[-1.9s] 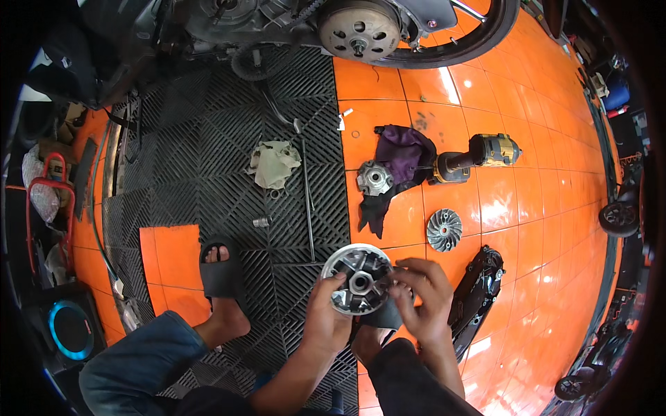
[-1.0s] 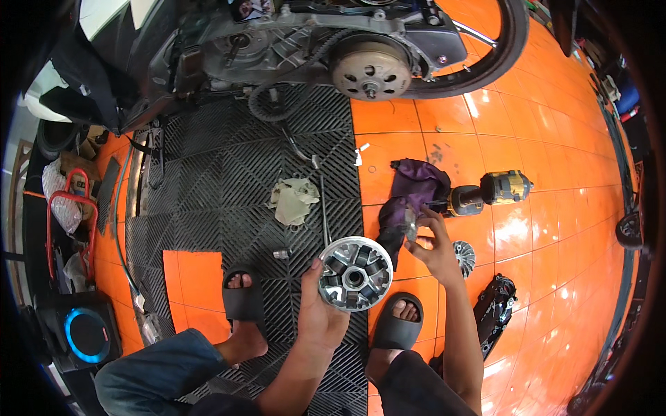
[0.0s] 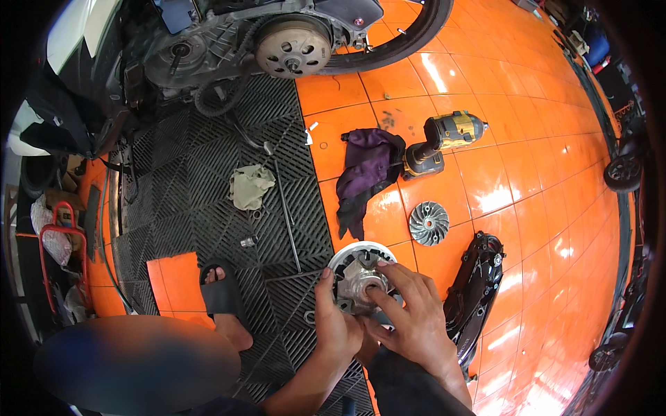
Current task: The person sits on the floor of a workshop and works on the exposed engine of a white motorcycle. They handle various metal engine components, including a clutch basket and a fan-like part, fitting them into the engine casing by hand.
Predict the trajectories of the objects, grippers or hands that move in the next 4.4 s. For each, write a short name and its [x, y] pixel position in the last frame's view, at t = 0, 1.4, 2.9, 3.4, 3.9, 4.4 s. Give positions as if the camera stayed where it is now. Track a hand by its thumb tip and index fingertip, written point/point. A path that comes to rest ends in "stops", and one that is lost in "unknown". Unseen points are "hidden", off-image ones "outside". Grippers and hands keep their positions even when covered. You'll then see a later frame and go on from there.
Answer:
silver variator pulley housing: [363, 274] [361, 264] [374, 263] [381, 263] [382, 281] [374, 290]
metal ramp plate: [364, 283] [358, 263] [376, 266] [385, 265] [384, 285] [370, 296]
left hand: [323, 271]/[360, 260] [320, 261]/[354, 251] [355, 254]/[365, 245] [360, 252]/[371, 247] [347, 274]/[371, 261] [343, 302]/[345, 279]
right hand: [370, 320]/[374, 292] [375, 306]/[372, 282] [530, 291]/[518, 241] [604, 336]/[608, 241] [406, 321]/[425, 293] [392, 307]/[377, 311]

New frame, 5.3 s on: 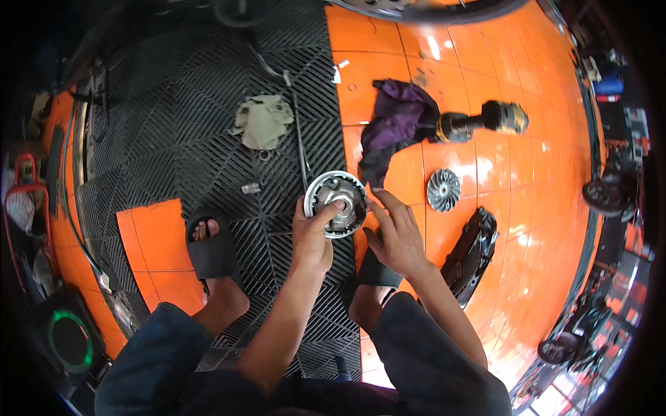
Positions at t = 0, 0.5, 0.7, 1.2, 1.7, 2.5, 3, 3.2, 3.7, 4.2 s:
silver variator pulley housing: [335, 204] [379, 126] [371, 129] [363, 129] stops
metal ramp plate: [338, 206] [382, 128] [374, 131] [363, 130] [365, 124] stops
finned fan-like pulley disc: [443, 190] [443, 190] [443, 190] [438, 196] outside hidden hidden hidden hidden outside
left hand: [341, 205]/[327, 190] [387, 130]/[372, 115] [380, 128]/[364, 117] [363, 127]/[346, 112] [181, 4]/[190, 3] outside outside outside outside outside
right hand: [370, 231]/[369, 199] [399, 231]/[413, 209] [428, 205]/[452, 190] [441, 200]/[440, 194] outside outside outside outside outside outside

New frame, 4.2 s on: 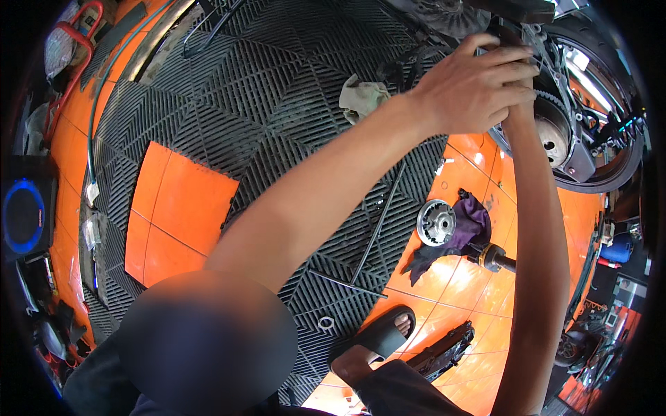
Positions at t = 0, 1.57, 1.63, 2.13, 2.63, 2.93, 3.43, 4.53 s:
left hand: [490, 79]/[515, 65] outside outside outside outside outside outside outside
right hand: [473, 52]/[480, 32] [458, 12]/outside [457, 10]/outside [454, 5]/outside [450, 13]/[453, 0] [450, 20]/[456, 20] [464, 6]/[455, 1] [445, 10]/[450, 9]

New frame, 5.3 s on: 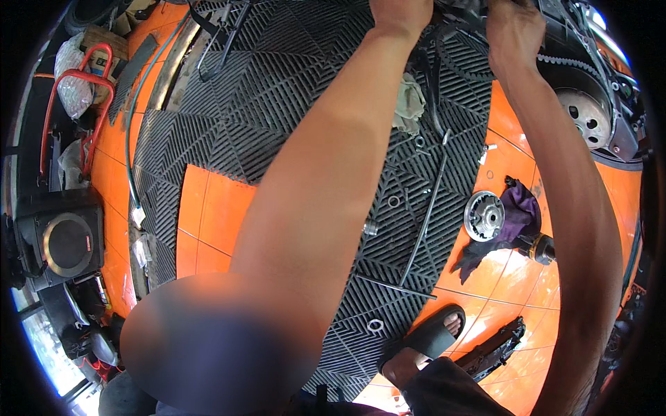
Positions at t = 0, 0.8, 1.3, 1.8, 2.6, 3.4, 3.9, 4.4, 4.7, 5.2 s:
pale green rag: [408, 104] [408, 104] [408, 104] [408, 104] [238, 64] hidden hidden hidden hidden hidden
left hand: outside outside outside [442, 2]/outside [241, 133]/[286, 73] unknown
right hand: outside outside outside outside/[492, 12] [468, 34]/[480, 44] [501, 77]/[494, 68] [480, 45]/[473, 45] [472, 71]/[489, 72] [467, 24]/[468, 30] [435, 1]/[446, 10]

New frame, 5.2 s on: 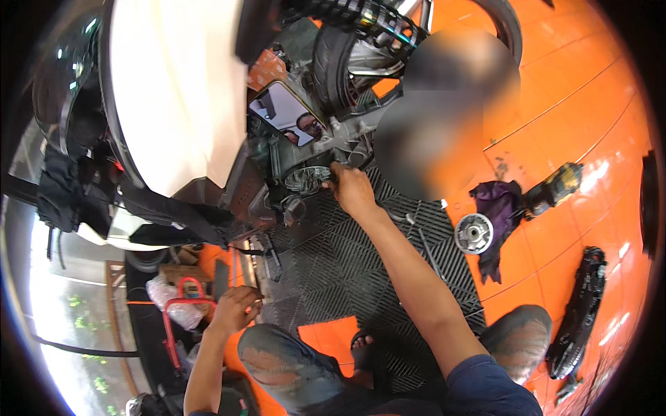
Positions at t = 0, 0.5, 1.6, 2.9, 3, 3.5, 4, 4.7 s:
left hand: [259, 306]/[260, 298] [312, 225]/[286, 209] [288, 177]/[264, 160] [281, 184]/[258, 167] [285, 185]/[261, 167] [291, 170]/[265, 158] [297, 166]/[271, 153] [289, 171]/[277, 151]
right hand: [324, 183]/[333, 177] [321, 176]/[321, 164] [332, 175]/[327, 166] [328, 178]/[324, 163] [327, 178]/[322, 162] [329, 175]/[329, 163] [316, 196]/[337, 156] [334, 166]/[333, 146]

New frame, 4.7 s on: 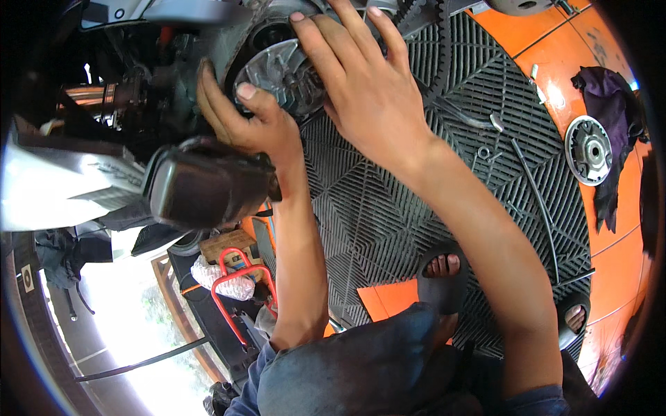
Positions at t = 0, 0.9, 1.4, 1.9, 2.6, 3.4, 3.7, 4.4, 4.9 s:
finned fan-like pulley disc: [283, 79] [294, 77] [294, 73] [294, 72] [286, 80] [286, 81] [287, 78] [255, 80] hidden
left hand: [239, 84]/[210, 62] [244, 79]/[210, 63] [238, 88]/[205, 63] [236, 92]/[186, 86] [243, 104]/[206, 93] [248, 91]/[204, 93] [249, 104]/[205, 93] [223, 94]/[193, 101] outside
right hand: [334, 43]/outside [337, 91]/[411, 25] [341, 85]/[392, 57] [342, 83]/[386, 55] [382, 102]/[398, 48] [351, 59]/[350, 35] [337, 57]/[340, 46] [321, 81]/[334, 74] [212, 85]/[213, 65]

